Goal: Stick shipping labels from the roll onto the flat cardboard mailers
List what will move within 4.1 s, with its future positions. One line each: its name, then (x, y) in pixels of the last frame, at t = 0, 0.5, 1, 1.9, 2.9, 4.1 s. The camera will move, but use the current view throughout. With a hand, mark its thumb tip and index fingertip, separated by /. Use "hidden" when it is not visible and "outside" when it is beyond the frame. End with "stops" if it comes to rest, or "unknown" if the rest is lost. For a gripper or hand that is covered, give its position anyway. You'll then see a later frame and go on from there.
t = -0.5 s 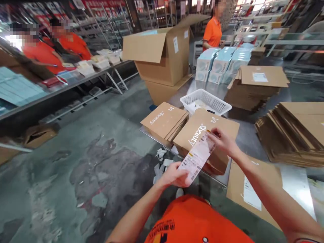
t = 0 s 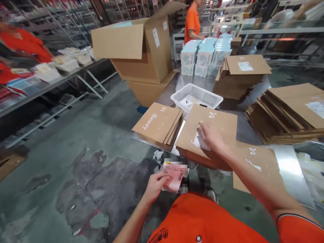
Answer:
stack of shipping labels: (173, 177) (194, 164) (229, 152) (212, 133) (217, 125) hidden
flat cardboard mailer: (209, 133) (214, 138) (271, 169) (278, 178) (252, 64) (255, 58)
white shipping label: (202, 139) (207, 140) (268, 173) (276, 186) (239, 73) (250, 61)
left hand: (171, 175)/(173, 177) (190, 163)/(193, 165) (225, 148)/(221, 154) (217, 127)/(210, 131) (219, 120)/(214, 129) unknown
right hand: (200, 128)/(200, 122) (242, 143)/(239, 140) (299, 185)/(289, 182) (322, 202)/(319, 199) (249, 79)/(251, 81) (280, 54)/(275, 58)

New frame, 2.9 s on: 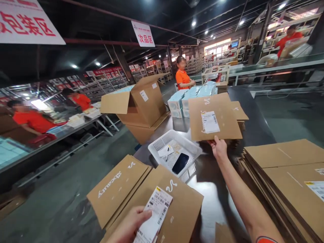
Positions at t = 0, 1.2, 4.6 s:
flat cardboard mailer: (214, 117) (221, 109) (231, 98)
white shipping label: (210, 122) (221, 109) (233, 97)
right hand: (214, 134)/(216, 136) (241, 108)/(237, 111) unknown

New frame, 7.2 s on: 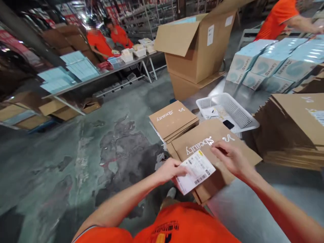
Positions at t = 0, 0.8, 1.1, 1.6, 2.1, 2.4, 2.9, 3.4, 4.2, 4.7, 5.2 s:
stack of shipping labels: (194, 171) (152, 190) (151, 168) (167, 192) (187, 189) (166, 170) (179, 161) (198, 204) (184, 189) (172, 160) (192, 199)
flat cardboard mailer: (213, 152) (213, 152) (213, 152) (213, 152) (213, 152) (213, 152) (215, 159) outside (258, 228) stops
flat cardboard mailer: hidden hidden hidden hidden hidden hidden hidden (208, 161) (208, 161) (208, 161) (225, 184)
white shipping label: hidden hidden hidden hidden (208, 162) (204, 153) (208, 157) (259, 241) (233, 236) (233, 236) hidden
white shipping label: hidden hidden hidden hidden hidden hidden hidden hidden (194, 170) (198, 157) (212, 179)
left hand: (189, 172)/(186, 176) (151, 189)/(165, 175) (154, 164)/(156, 163) (165, 187)/(163, 188) (186, 195)/(185, 189) (164, 180)/(164, 183) (174, 167)/(176, 167) (193, 217)/(191, 217) (183, 187)/(179, 189) (168, 165)/(172, 162) (193, 215)/(195, 215)
right hand: (210, 151)/(211, 157) (163, 183)/(168, 191) (172, 181)/(171, 185) (176, 191)/(177, 186) (214, 153)/(219, 151) (207, 144)/(212, 137) (237, 176)/(243, 168) outside/(293, 226) (201, 161)/(202, 162) (185, 161)/(190, 150) unknown

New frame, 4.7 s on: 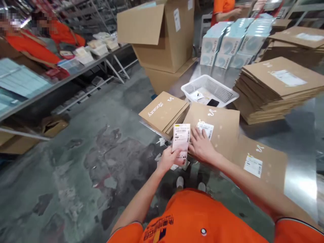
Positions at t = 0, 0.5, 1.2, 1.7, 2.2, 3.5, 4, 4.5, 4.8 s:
stack of shipping labels: (181, 143) (212, 166) (207, 166) (177, 161) (220, 170) (183, 163) (212, 165) (219, 176) (208, 169)
flat cardboard mailer: (214, 130) (232, 144) (264, 167) (264, 167) (264, 167) hidden hidden hidden hidden
flat cardboard mailer: hidden (212, 132) (212, 132) (212, 132) (242, 141) (277, 170) (277, 170) hidden hidden
flat cardboard mailer: hidden hidden hidden hidden (212, 132) (212, 132) (236, 140) (272, 172) (272, 172)
white shipping label: (205, 130) (223, 143) (263, 170) hidden hidden hidden hidden hidden hidden
white shipping label: hidden hidden hidden (204, 135) (244, 148) (249, 173) (249, 173) hidden hidden
white shipping label: hidden hidden hidden hidden hidden (205, 134) (235, 145) (258, 173) (258, 173)
left hand: (180, 148)/(181, 145) (218, 176)/(217, 177) (203, 157)/(199, 163) (181, 164)/(181, 163) (218, 179)/(219, 177) (186, 170)/(187, 169) (212, 175)/(212, 173) (218, 183)/(216, 181) (206, 158)/(202, 163)

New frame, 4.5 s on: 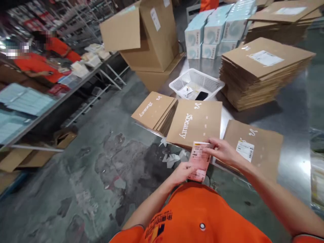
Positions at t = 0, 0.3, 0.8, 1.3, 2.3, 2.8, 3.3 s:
stack of shipping labels: (199, 161) (187, 156) (166, 148) (195, 151) (187, 156) (170, 143) (194, 155)
flat cardboard mailer: (196, 123) (196, 123) (196, 123) (220, 127) (247, 147) (247, 147) hidden
flat cardboard mailer: hidden hidden hidden (194, 123) (194, 123) (194, 123) (249, 146)
white shipping label: hidden hidden (189, 125) (222, 132) (237, 145) (237, 145) hidden
white shipping label: hidden hidden hidden hidden (191, 133) (194, 124) (249, 152)
left hand: (199, 167)/(200, 167) (185, 146)/(183, 151) (168, 154)/(170, 157) (192, 161)/(197, 161) (188, 150)/(186, 156) (170, 143)/(172, 143) (196, 161)/(198, 164)
right hand: (205, 148)/(204, 145) (187, 147)/(191, 150) (189, 116)/(189, 110) (245, 136)/(252, 131) (192, 125)/(194, 129) (183, 134)/(183, 125) (261, 151)/(273, 153)

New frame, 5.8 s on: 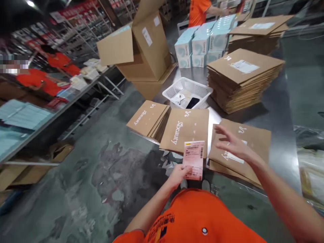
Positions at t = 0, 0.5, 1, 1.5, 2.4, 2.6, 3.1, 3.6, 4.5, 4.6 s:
stack of shipping labels: (193, 160) (176, 161) (172, 158) (162, 161) (191, 159) (188, 163) (178, 164) (162, 150) (182, 160) (183, 159)
flat cardboard mailer: (186, 130) (186, 130) (186, 130) (186, 130) (234, 148) (233, 148) (233, 148) (233, 148) hidden hidden
white shipping label: hidden hidden hidden (177, 133) (231, 153) (222, 148) (222, 148) (222, 148) hidden hidden
white shipping label: hidden hidden hidden hidden hidden hidden (176, 135) (176, 135) (230, 156) (230, 156)
left hand: (193, 168)/(194, 172) (175, 150)/(173, 158) (171, 152)/(170, 157) (163, 164)/(165, 165) (191, 164)/(191, 171) (188, 168)/(190, 166) (178, 165)/(179, 167) (163, 154)/(164, 150) (181, 154)/(181, 154) (179, 150)/(180, 156)
right hand: (217, 143)/(218, 132) (178, 144)/(181, 148) (171, 151)/(176, 154) (178, 124)/(181, 118) (229, 148)/(238, 136) (188, 149)/(191, 151) (181, 126)/(183, 128) (179, 139)/(181, 130) (183, 154)/(188, 159) (181, 151)/(184, 154)

